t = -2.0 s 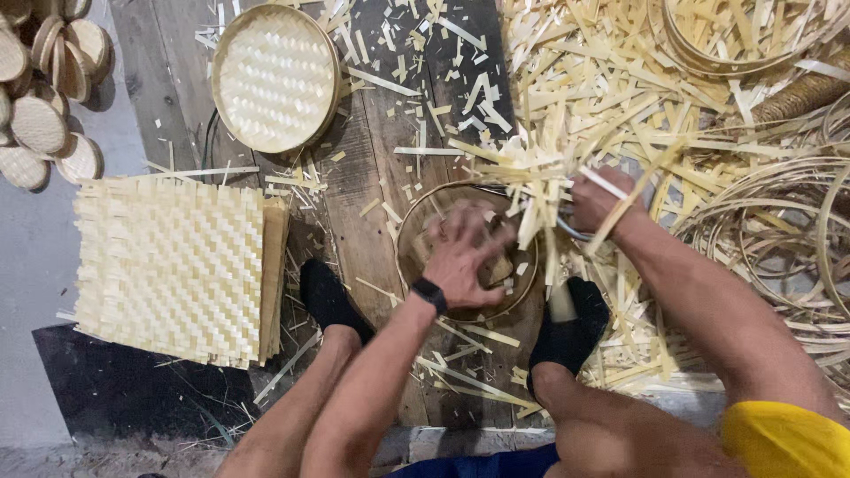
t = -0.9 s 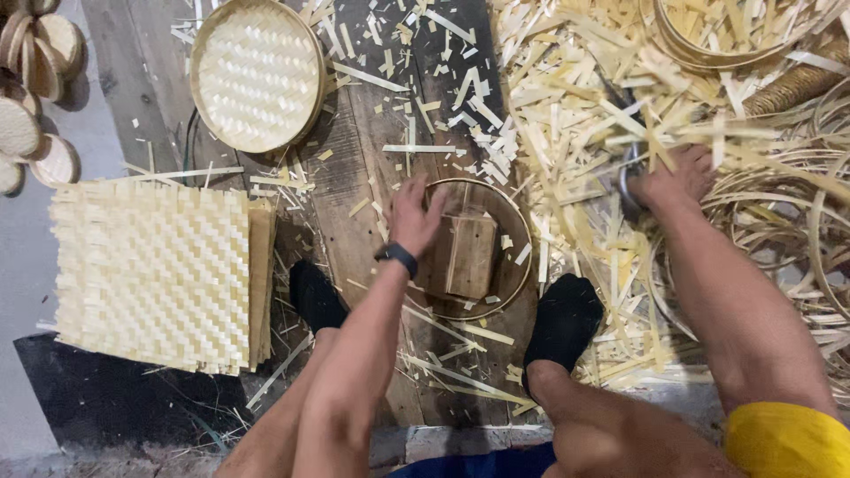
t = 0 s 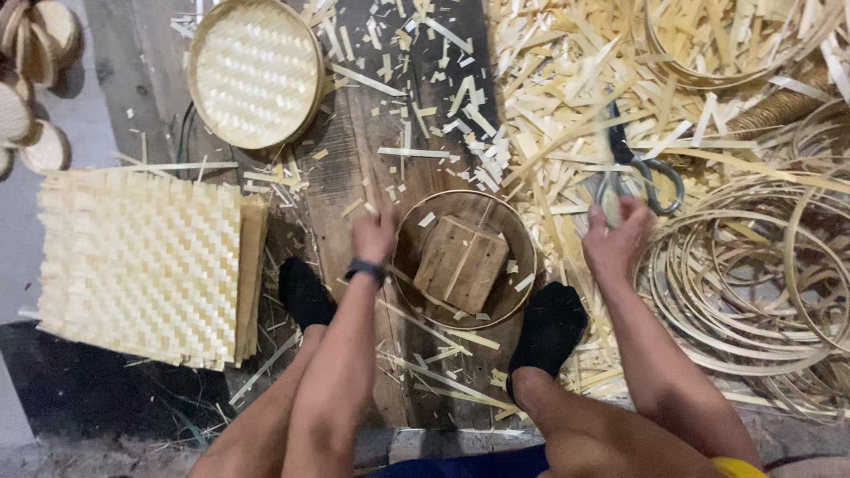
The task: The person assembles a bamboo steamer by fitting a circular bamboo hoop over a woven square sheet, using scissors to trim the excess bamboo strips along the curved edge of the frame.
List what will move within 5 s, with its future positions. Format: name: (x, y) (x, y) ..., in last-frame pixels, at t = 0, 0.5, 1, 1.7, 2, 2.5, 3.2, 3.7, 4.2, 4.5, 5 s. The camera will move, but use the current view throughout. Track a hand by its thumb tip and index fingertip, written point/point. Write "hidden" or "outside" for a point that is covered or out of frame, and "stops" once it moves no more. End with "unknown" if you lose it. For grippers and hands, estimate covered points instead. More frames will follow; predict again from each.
round wooden mold with block base: (464, 260) (474, 259) (462, 236) (487, 213) (510, 242) (558, 285) (566, 291) (568, 279) (469, 230) (459, 234) hidden
round woven bamboo steamer tray: (465, 260) (474, 259) (462, 237) (464, 201) (436, 213) (413, 211) (275, 61) (264, 74) (266, 56) stops
square woven bamboo sheet: (139, 266) (139, 266) (139, 266) (139, 266) (139, 266) (139, 266) (139, 266) (139, 266) (118, 297) (25, 279) (439, 229)
left hand: (402, 210)/(395, 227) (414, 238)/(407, 235) (437, 286)/(442, 286) (440, 246)/(427, 212) (367, 206)/(383, 210) (452, 230)/(430, 198) (319, 145)/(324, 121) (312, 142)/(303, 121) (228, 270)/(190, 261) (146, 285)/(130, 272) (441, 275)/(431, 260)
right hand: (576, 213)/(599, 204) (540, 248)/(543, 245) (525, 268)/(524, 274) (463, 261)/(539, 174) (542, 266)/(542, 213) (603, 303)/(586, 265) (593, 301)/(589, 263) (604, 285)/(595, 256) (543, 240)/(524, 236) (507, 285)/(518, 316) (524, 232)/(529, 218)

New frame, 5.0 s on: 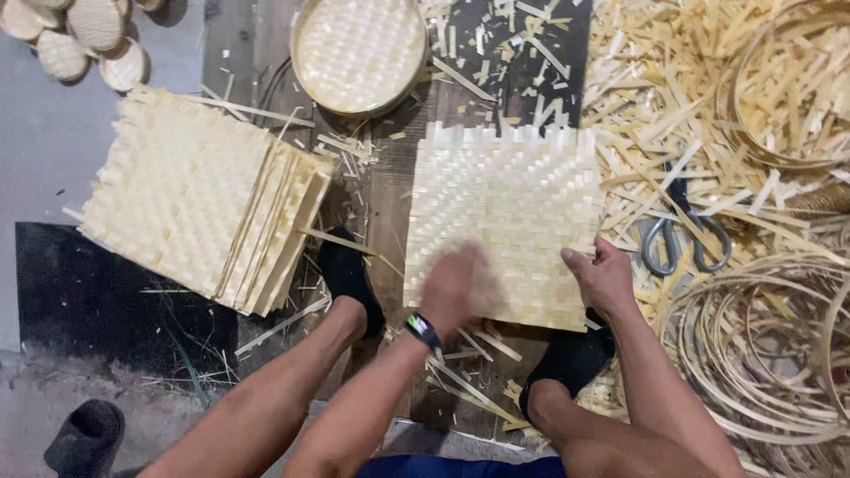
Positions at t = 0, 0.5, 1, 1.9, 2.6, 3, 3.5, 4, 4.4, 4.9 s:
square woven bamboo sheet: (502, 226) (492, 225) (480, 230) (496, 209) (501, 207) (503, 210) (499, 212) (522, 201) stops
single bamboo hoop: hidden hidden hidden hidden hidden outside outside outside (702, 181) (640, 233)
bunch of bamboo hoops: (794, 82) (794, 82) (829, 98) outside outside outside outside stops
left hand: (479, 275)/(471, 259) (423, 230)/(407, 227) (417, 232)/(407, 227) (433, 215)/(418, 211) (439, 214)/(413, 205) (439, 218)/(414, 209) (433, 219)/(409, 209) (560, 183)/(546, 159) (533, 149)/(562, 175) (515, 164)/(523, 194)
right hand: (565, 253)/(569, 244) (632, 212)/(642, 210) (768, 188)/(771, 169) outside outside outside outside outside outside/(820, 245) (808, 168)/(785, 216)

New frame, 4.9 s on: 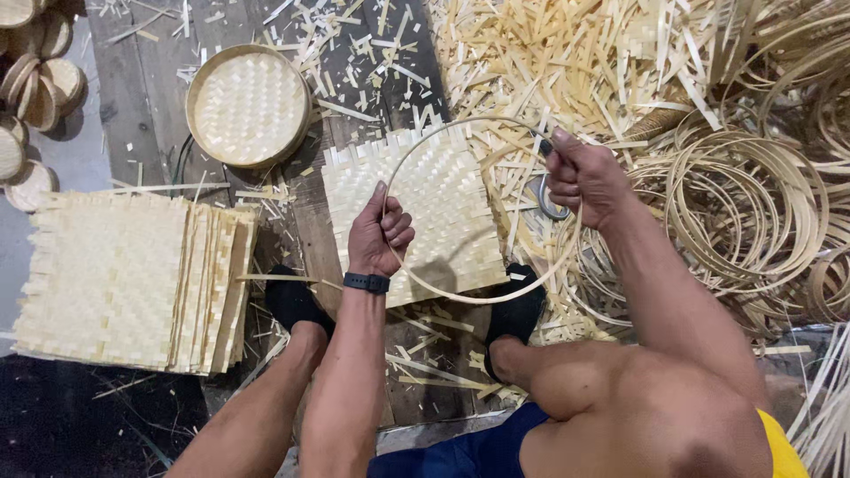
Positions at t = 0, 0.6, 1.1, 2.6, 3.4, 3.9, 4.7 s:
single bamboo hoop: (481, 210) (457, 197) (454, 245) (412, 226) (413, 228) (415, 227) (420, 221)
left hand: (375, 185)/(388, 207) (417, 258)/(422, 271) (344, 202)/(363, 208) (349, 231)/(345, 216) (350, 244)/(344, 237) (356, 245)/(349, 240) (399, 169)/(400, 163)
right hand: (559, 131)/(563, 167) (534, 142)/(515, 140) (523, 183)/(498, 217) (469, 212)/(477, 210) (471, 209)/(476, 201) (475, 210)/(480, 204) (392, 290)/(385, 261)

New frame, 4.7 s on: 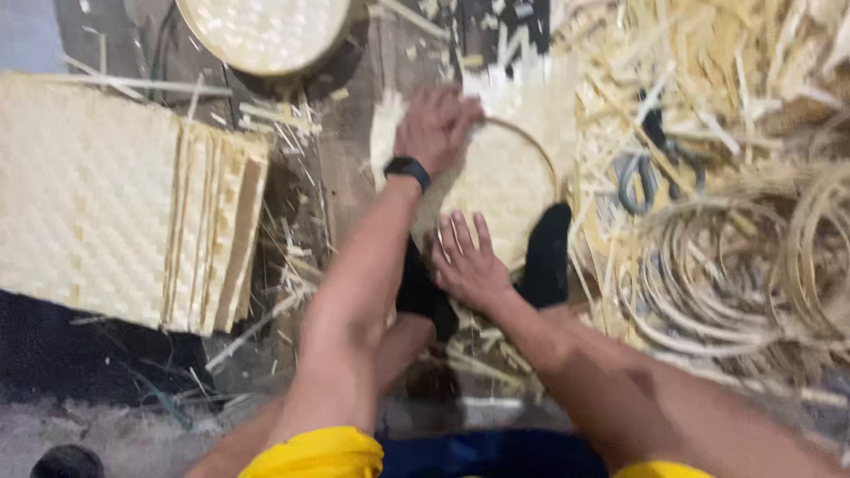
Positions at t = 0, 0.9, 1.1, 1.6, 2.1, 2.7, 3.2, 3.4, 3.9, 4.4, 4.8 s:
large metal scissors: (657, 159) (657, 159) (657, 159) (657, 159) (657, 159) (657, 159) (657, 159) (640, 163) (633, 195) (601, 210) (593, 181)
round wooden mold with block base: hidden hidden hidden hidden hidden (498, 185) (477, 197) (481, 195) (502, 197) (508, 191) (512, 201)
square woven bamboo sheet: (485, 166) (468, 199) (466, 202) (469, 201) (467, 189) (468, 167) (452, 183) (457, 185) (487, 188) (490, 194) (497, 203)
single bamboo hoop: (487, 193) (476, 192) (473, 194) (478, 189) (472, 198) (497, 189) (477, 200) (481, 198) (502, 198) (508, 194) (512, 202)
left hand: (474, 115)/(476, 104) (478, 97)/(459, 122) (475, 100)/(450, 125) (405, 114)/(405, 124) (410, 133)/(405, 146) (453, 238)/(469, 223) (513, 204)/(427, 175) (516, 213)/(441, 155) (517, 236)/(507, 147) (529, 217)/(491, 145) (536, 230)/(496, 154)
right hand: (436, 268)/(434, 234) (512, 108)/(516, 112) (523, 111)/(520, 140) (418, 109)/(437, 106) (511, 113)/(522, 75) (654, 242)/(652, 234) (623, 207)/(641, 193) (624, 198)/(663, 165) (616, 208)/(616, 204) (583, 209)/(598, 217) (586, 201)/(611, 187)

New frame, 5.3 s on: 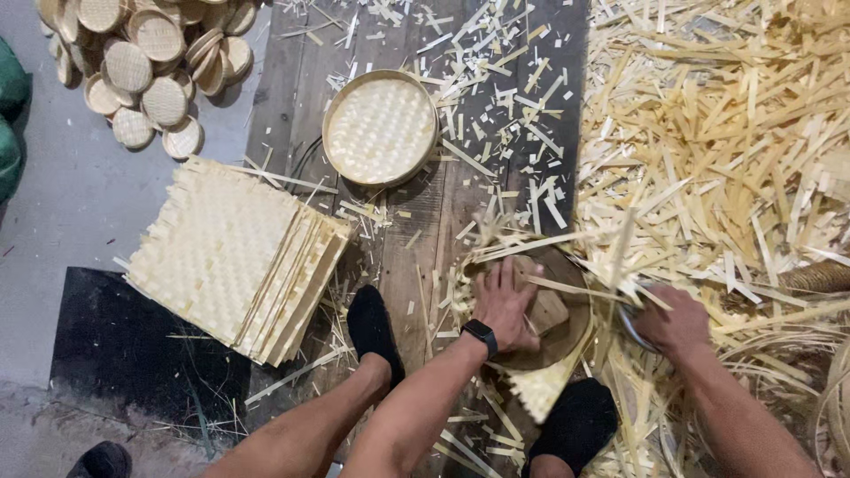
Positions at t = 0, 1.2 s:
large metal scissors: (631, 312) (602, 296)
square woven bamboo sheet: (534, 315) (519, 298)
right hand: (619, 308)/(644, 313) (609, 295)/(627, 289)

